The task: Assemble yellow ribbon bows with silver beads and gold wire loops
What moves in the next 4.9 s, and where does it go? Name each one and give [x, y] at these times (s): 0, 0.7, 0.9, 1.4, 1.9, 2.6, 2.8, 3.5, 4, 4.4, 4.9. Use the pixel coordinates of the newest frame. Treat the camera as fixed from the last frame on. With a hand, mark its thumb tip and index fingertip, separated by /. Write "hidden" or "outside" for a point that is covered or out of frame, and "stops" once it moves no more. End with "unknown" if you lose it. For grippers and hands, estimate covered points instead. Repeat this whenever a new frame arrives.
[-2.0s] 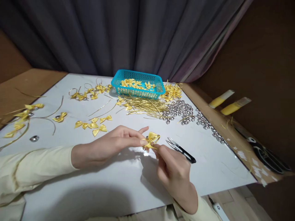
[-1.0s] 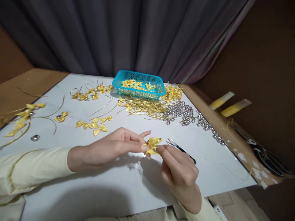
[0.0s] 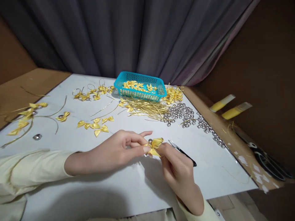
yellow ribbon bow with silver bead and gold loop: [154, 147] [150, 144] [151, 145] [152, 160] [150, 165] [152, 162] [153, 161] [152, 155] [151, 153] stops
sewing needle with thin thread: hidden [146, 142] [147, 141] hidden hidden [155, 148] [156, 145] hidden hidden hidden hidden
left hand: [152, 148]/[148, 160] [144, 147]/[144, 159] [143, 149]/[143, 161] [143, 161]/[141, 172] [144, 162]/[135, 170] [147, 162]/[141, 170] [148, 161]/[142, 169] [146, 154]/[145, 161] [145, 152]/[146, 159] [147, 149]/[148, 157] [149, 149]/[146, 160]
right hand: [164, 154]/[154, 157] [155, 161]/[150, 167] [154, 159]/[148, 163] [163, 153]/[162, 152] [144, 154]/[159, 163] [149, 146]/[160, 150] [151, 141]/[160, 149] [155, 141]/[160, 147] [155, 146]/[154, 147] [154, 145]/[155, 149] [155, 144]/[156, 148]

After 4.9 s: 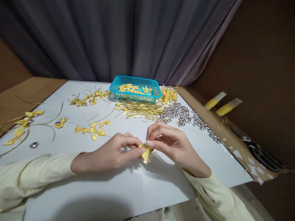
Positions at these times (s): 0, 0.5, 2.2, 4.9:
yellow ribbon bow with silver bead and gold loop: [147, 151] [146, 153] [147, 162] [146, 165]
left hand: [144, 149]/[143, 160] [144, 151]/[144, 162] [141, 162]/[133, 170] [143, 162]/[133, 168]

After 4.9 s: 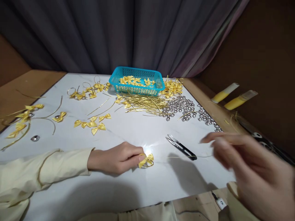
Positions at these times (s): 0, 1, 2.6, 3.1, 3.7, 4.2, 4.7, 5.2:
yellow ribbon bow with silver bead and gold loop: [147, 161] [151, 159] [151, 145] [152, 142] [152, 143] [150, 144] [150, 145] [147, 146]
sewing needle with thin thread: [194, 156] hidden [182, 177] hidden hidden hidden hidden [153, 159]
left hand: [144, 158]/[133, 164] [145, 160]/[136, 170] [146, 146]/[144, 157] [150, 144]/[147, 159] [152, 146]/[147, 155] [148, 146]/[148, 152] [148, 150]/[148, 154] [145, 149]/[145, 156]
right hand: [201, 150]/[198, 154] [161, 166]/[162, 175] [183, 169]/[182, 182] [153, 154]/[149, 158] [150, 153]/[146, 158] [156, 151]/[156, 149] [151, 153]/[155, 154] [152, 159]/[153, 164]

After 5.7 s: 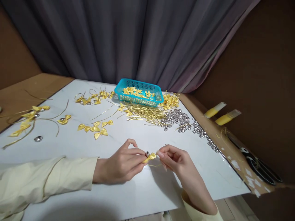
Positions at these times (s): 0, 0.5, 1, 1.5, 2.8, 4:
yellow ribbon bow with silver bead and gold loop: [150, 158] [148, 152] [149, 159] [149, 159] [146, 149] [148, 151]
sewing needle with thin thread: [157, 154] [152, 173] [154, 162] [163, 162] [156, 158] [145, 159]
left hand: [144, 160]/[149, 165] [146, 158]/[149, 161] [144, 162]/[143, 170] [145, 162]/[151, 166] [146, 150]/[147, 159] [149, 152]/[149, 160]
right hand: [157, 151]/[158, 158] [154, 173]/[160, 183] [151, 160]/[154, 169] [162, 159]/[169, 168] [158, 158]/[157, 155] [148, 161]/[145, 161]

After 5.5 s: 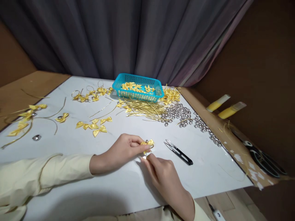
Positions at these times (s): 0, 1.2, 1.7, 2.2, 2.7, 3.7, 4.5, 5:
yellow ribbon bow with silver bead and gold loop: [147, 145] [146, 157] [146, 158] [148, 158] [147, 155] [149, 156] stops
left hand: [152, 147]/[149, 153] [149, 159]/[145, 168] [148, 161]/[144, 168] [149, 162]/[147, 168] [148, 158]/[142, 167] [150, 159]/[146, 166] [150, 157]/[147, 162] [151, 157]/[149, 161]
right hand: [146, 159]/[146, 162] [148, 152]/[158, 161] [149, 153]/[157, 163] [147, 153]/[159, 163] [148, 149]/[159, 162] [149, 147]/[160, 160] [148, 147]/[159, 161] [150, 145]/[162, 158]

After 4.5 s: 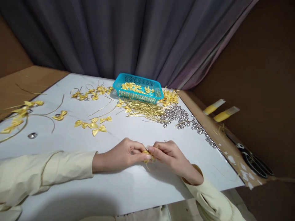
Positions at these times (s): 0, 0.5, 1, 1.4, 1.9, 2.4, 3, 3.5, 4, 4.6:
yellow ribbon bow with silver bead and gold loop: [148, 156] [150, 155] [149, 157] [148, 152] [146, 153] [150, 159] [150, 164] [149, 164] [148, 165] [146, 163]
sewing needle with thin thread: hidden hidden hidden hidden hidden hidden [168, 130] [202, 116] [189, 113] [167, 134]
left hand: [150, 157]/[147, 162] [151, 158]/[149, 162] [151, 160]/[148, 164] [151, 157]/[144, 161] [150, 159]/[146, 162] [151, 164]/[151, 166] [152, 170]/[147, 172] [152, 172]/[146, 173] [151, 169]/[145, 172] [149, 164]/[146, 167]
right hand: [149, 148]/[159, 161] [151, 146]/[162, 158] [152, 150]/[157, 163] [151, 147]/[158, 160] [151, 151]/[155, 162] [153, 153]/[160, 166] [170, 128]/[177, 143] [208, 106]/[216, 119] [198, 104]/[203, 115] [166, 135]/[170, 133]

